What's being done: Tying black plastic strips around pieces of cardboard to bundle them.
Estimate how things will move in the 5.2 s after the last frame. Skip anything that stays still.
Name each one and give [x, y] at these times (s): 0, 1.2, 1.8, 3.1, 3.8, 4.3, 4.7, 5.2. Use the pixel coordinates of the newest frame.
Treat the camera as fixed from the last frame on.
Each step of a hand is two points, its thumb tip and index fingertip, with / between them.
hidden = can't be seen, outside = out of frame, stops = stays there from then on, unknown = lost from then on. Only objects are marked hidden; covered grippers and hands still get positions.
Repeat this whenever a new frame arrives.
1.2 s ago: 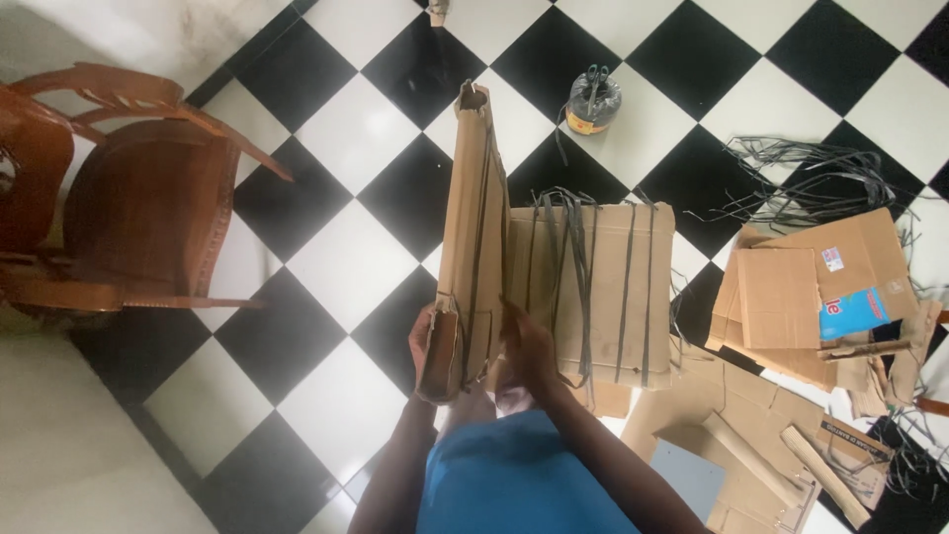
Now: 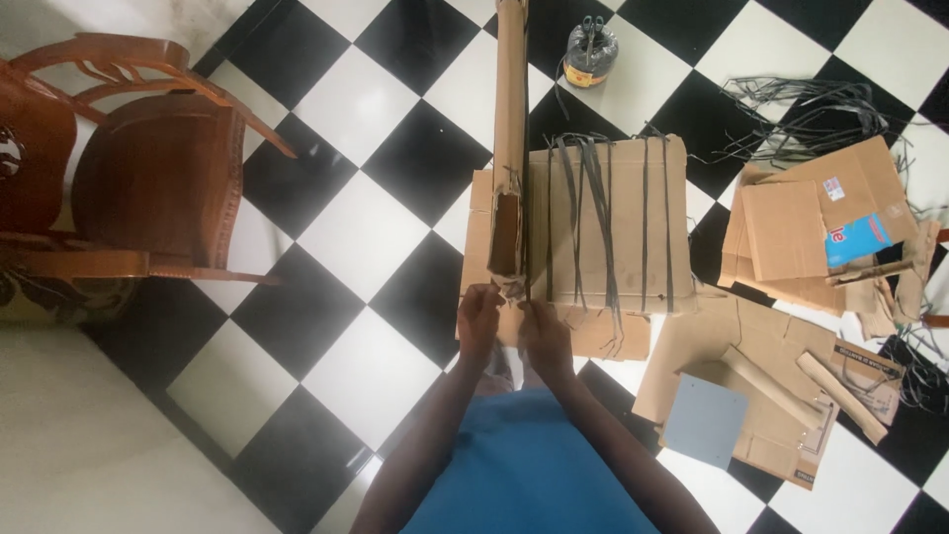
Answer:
long folded cardboard bundle: [510, 141] [510, 141] [510, 141] [510, 141] [510, 141] [510, 141] [531, 165] [526, 177]
black plastic strip: [512, 294] [502, 300] [506, 305] [506, 295] [511, 295] [523, 288] [533, 298] [528, 308]
left hand: [492, 287]/[496, 294] [507, 310]/[511, 306] [511, 318]/[514, 318] [505, 306]/[511, 302] [475, 299]/[474, 303] [468, 273]/[480, 292] [475, 263]/[488, 285] [459, 274]/[475, 283]
right hand: [525, 323]/[523, 311] [509, 318]/[514, 311] [515, 322]/[506, 309] [503, 307]/[508, 310] [541, 294]/[543, 295] [546, 309]/[543, 304] [543, 300]/[548, 311] [554, 313]/[572, 325]

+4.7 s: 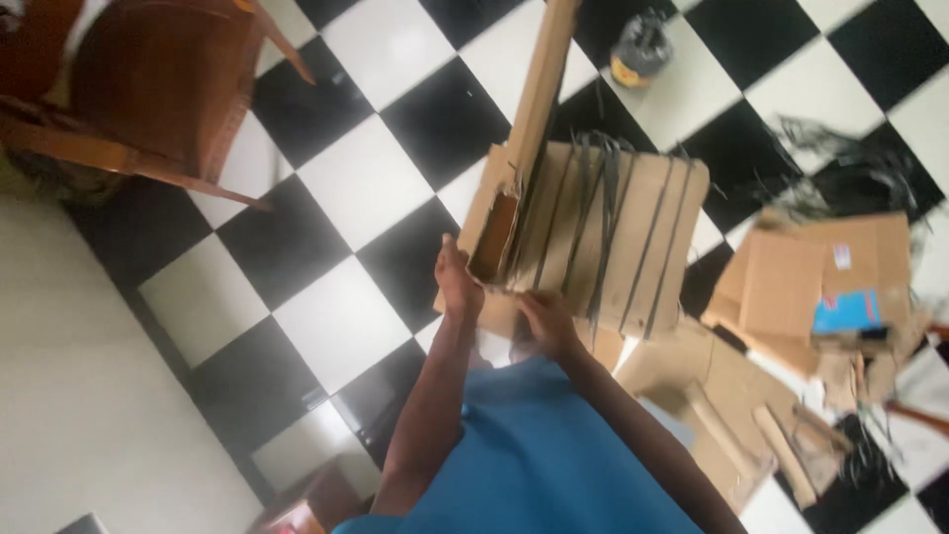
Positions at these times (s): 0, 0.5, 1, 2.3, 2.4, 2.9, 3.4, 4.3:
left hand: [446, 235]/[453, 262] [427, 242]/[442, 256] [445, 290]/[458, 298] [494, 280]/[495, 280] [494, 282]/[495, 282] [500, 289]/[500, 289] [498, 284]/[497, 279] [484, 261]/[486, 266]
right hand: [506, 293]/[508, 305] [513, 309]/[528, 325] [508, 315]/[495, 308] [500, 293]/[498, 292] [504, 289]/[501, 287] [500, 294]/[505, 286] [496, 295]/[496, 288] [505, 309]/[501, 311]

